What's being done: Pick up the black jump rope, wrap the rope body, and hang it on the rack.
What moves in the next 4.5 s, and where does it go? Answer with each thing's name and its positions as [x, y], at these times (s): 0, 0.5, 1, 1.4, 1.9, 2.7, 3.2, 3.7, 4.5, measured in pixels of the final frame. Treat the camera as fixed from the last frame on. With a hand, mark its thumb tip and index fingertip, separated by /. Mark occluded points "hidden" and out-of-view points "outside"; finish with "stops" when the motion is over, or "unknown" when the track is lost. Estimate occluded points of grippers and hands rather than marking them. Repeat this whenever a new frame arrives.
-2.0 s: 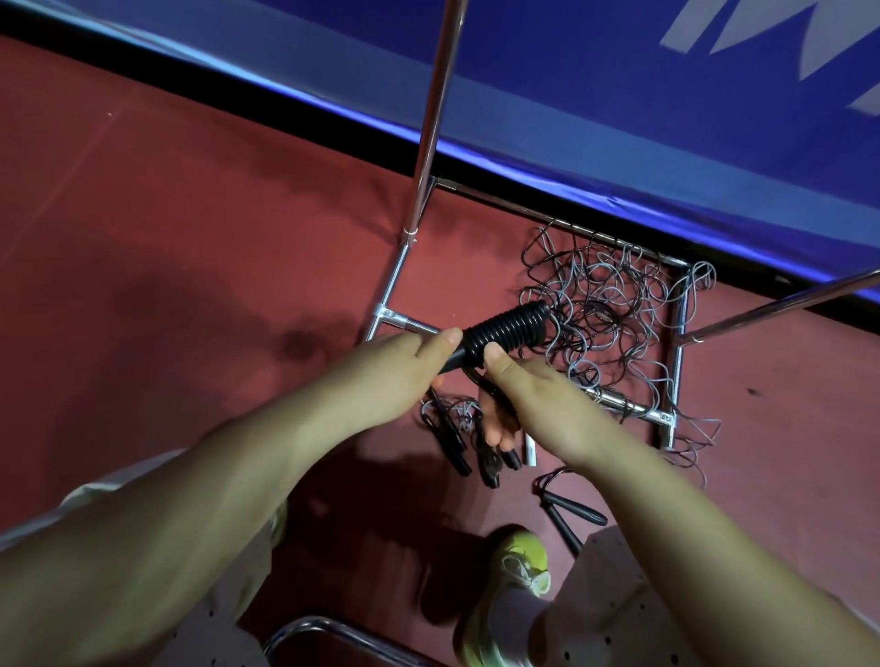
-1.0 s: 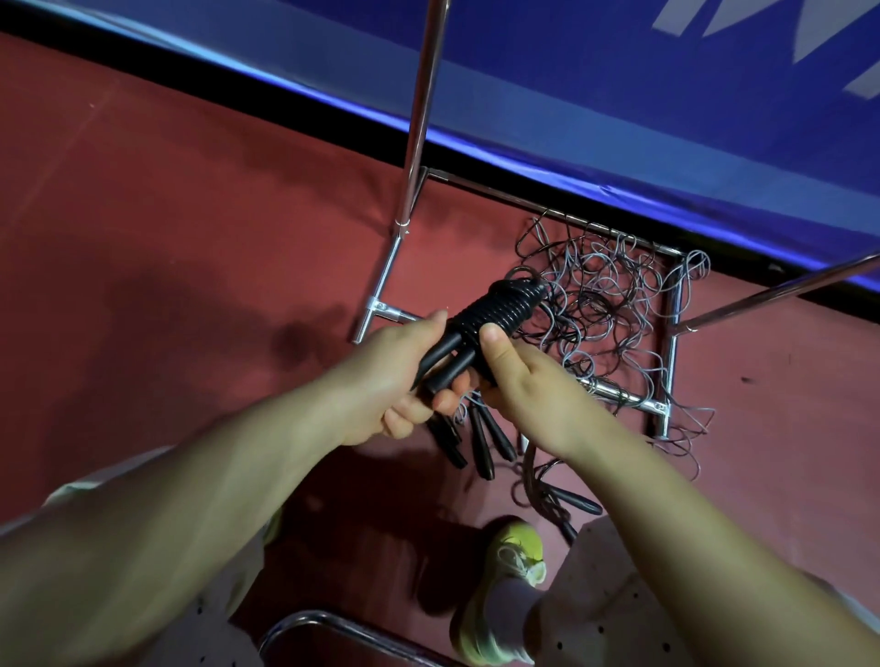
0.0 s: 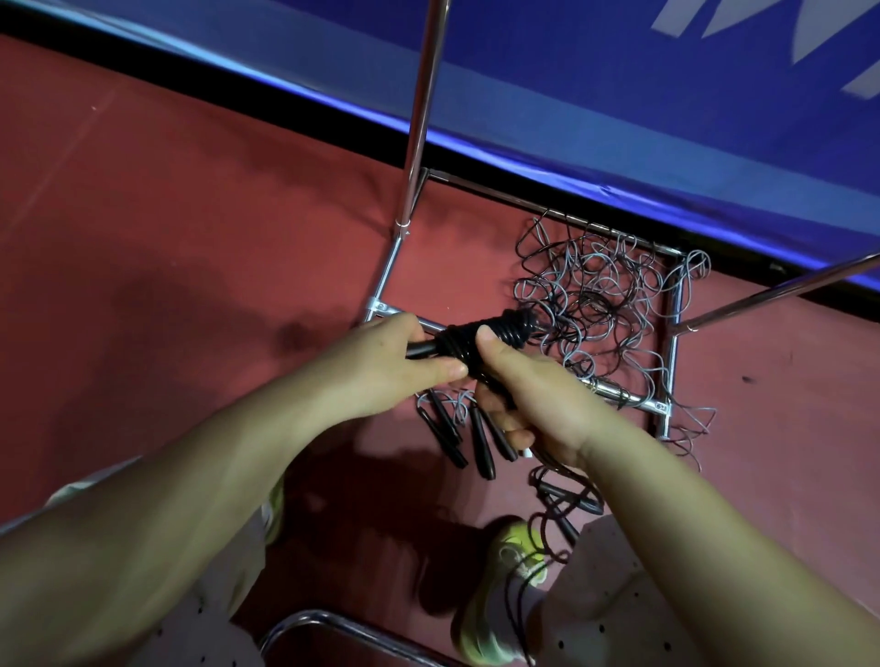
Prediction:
black jump rope: [470, 342] [476, 328] [474, 323] [479, 320] [494, 337] [464, 341] [478, 348] [497, 356] [484, 329]
left hand: [462, 357]/[424, 355] [463, 308]/[459, 387] [447, 301]/[435, 379] [458, 324]/[436, 355] [487, 322]/[532, 425] [460, 355]/[425, 396] unknown
right hand: [475, 326]/[465, 390] [476, 325]/[503, 379] [467, 331]/[496, 388] [482, 309]/[462, 375] [492, 333]/[491, 389] [468, 332]/[476, 407] unknown

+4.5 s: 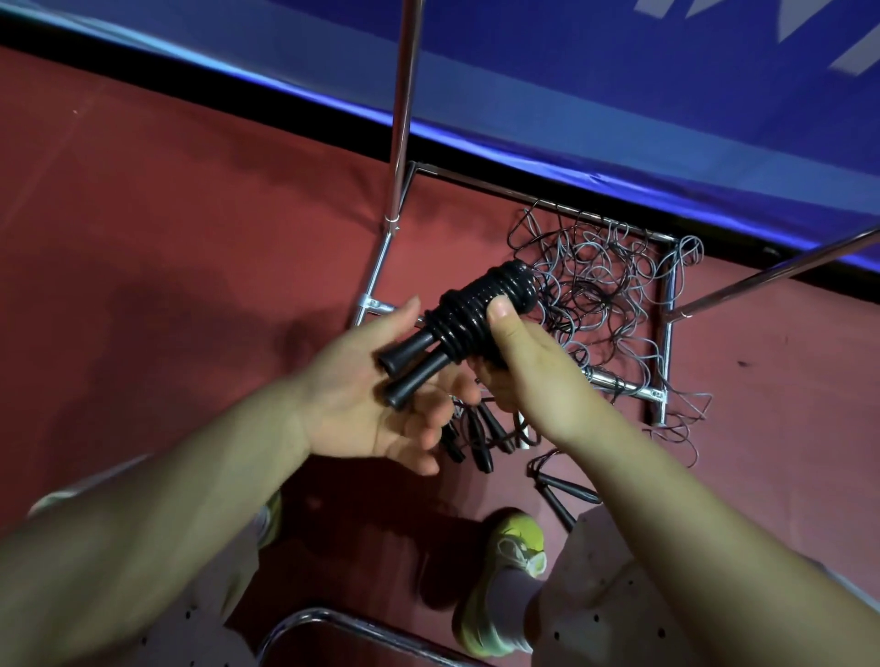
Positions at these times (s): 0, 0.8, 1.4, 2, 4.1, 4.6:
black jump rope: [466, 320] [479, 345] [460, 336] [450, 340] [464, 343] [451, 349]
left hand: [431, 295]/[473, 397] [465, 321]/[478, 414] [444, 330]/[427, 384] [468, 365]/[435, 370] [458, 328]/[449, 412] [459, 379]/[397, 390]
right hand: [491, 293]/[489, 373] [482, 318]/[477, 368] [474, 310]/[468, 385] [457, 313]/[476, 376] [483, 294]/[492, 389] [468, 318]/[472, 370]

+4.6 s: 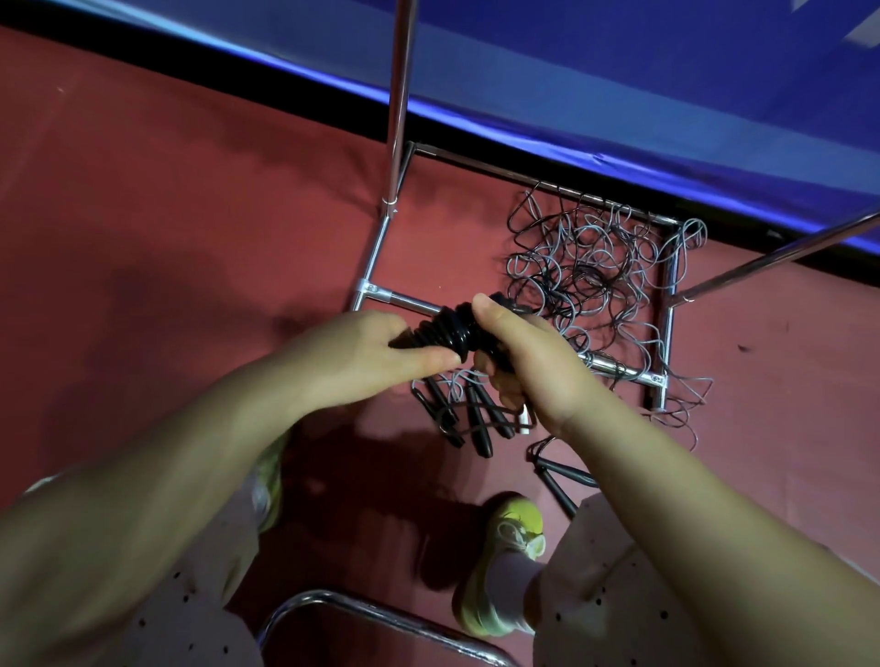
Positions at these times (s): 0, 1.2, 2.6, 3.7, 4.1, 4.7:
black jump rope: [451, 331] [435, 331] [436, 334] [438, 347] [399, 298] [406, 307]
left hand: [459, 362]/[396, 373] [433, 300]/[433, 343] [445, 344]/[427, 362] [440, 364]/[476, 320] [421, 293]/[437, 293] [409, 299]/[447, 308]
right hand: [468, 298]/[472, 353] [452, 316]/[484, 379] [460, 310]/[470, 372] [480, 309]/[438, 316] [480, 358]/[480, 299] [527, 271]/[539, 288]

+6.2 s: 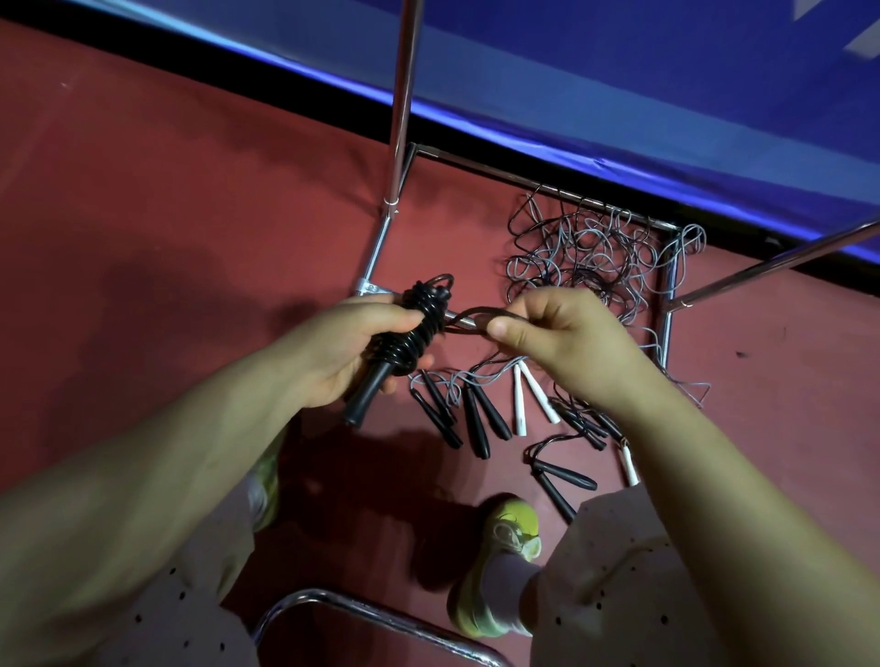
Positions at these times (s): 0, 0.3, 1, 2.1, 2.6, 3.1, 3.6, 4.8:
black jump rope: [408, 337] [413, 318] [418, 323] [428, 344] [447, 344] [443, 338] [443, 342] [516, 394]
left hand: [419, 319]/[437, 315] [429, 310]/[446, 295] [459, 363]/[436, 292] [453, 365]/[472, 304] [461, 365]/[484, 295] [455, 339]/[446, 295] [457, 369]/[462, 321] [530, 418]/[511, 331]
right hand: [484, 328]/[507, 351] [517, 310]/[506, 303] [464, 318]/[479, 310] [464, 323]/[468, 328] [467, 309]/[476, 319] [490, 303]/[468, 304] [473, 308]/[474, 335] [553, 307]/[547, 311]

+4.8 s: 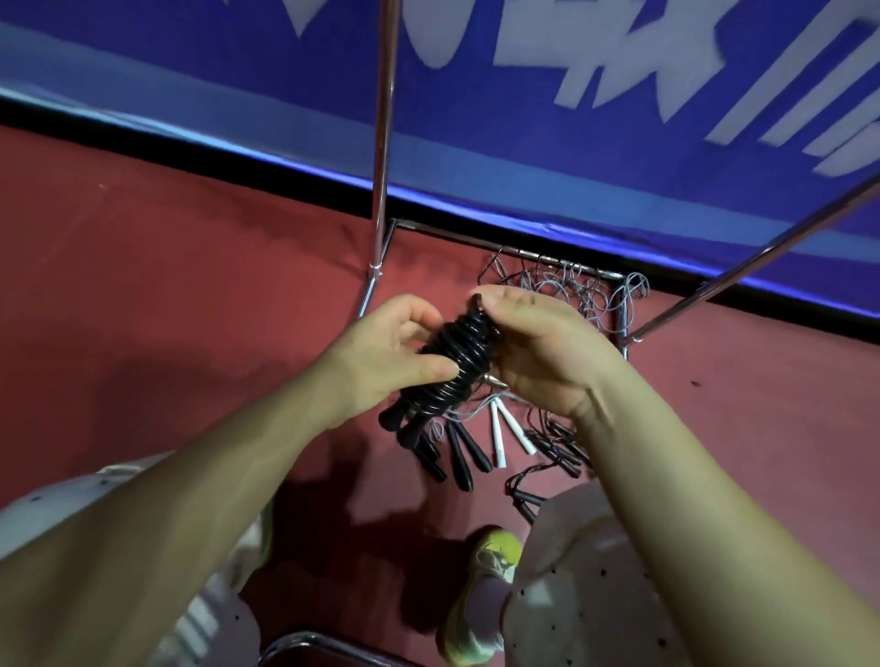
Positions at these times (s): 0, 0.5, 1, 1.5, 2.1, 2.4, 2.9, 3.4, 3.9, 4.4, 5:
black jump rope: [448, 369] [618, 74] hidden hidden hidden hidden hidden hidden hidden hidden hidden
left hand: [453, 378]/[446, 331] [606, 92]/outside unknown
right hand: [466, 309]/[465, 312] outside unknown

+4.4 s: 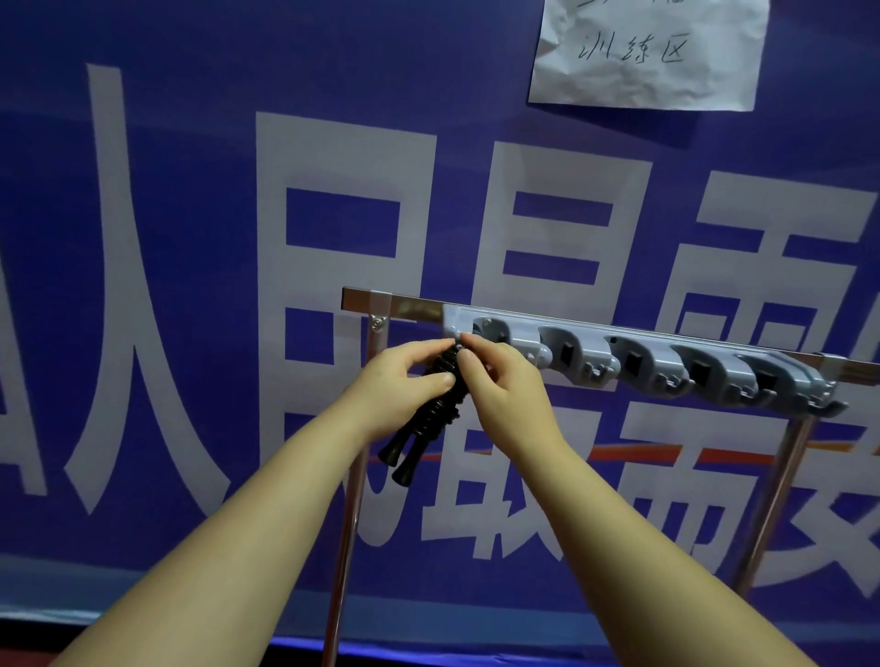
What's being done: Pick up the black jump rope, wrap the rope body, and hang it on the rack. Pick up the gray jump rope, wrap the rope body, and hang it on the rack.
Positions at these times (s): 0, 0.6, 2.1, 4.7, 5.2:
left hand: [449, 372]/[457, 328] [438, 446]/[437, 404] outside outside outside
right hand: [464, 348]/[450, 331] [476, 435]/[484, 401] outside outside outside

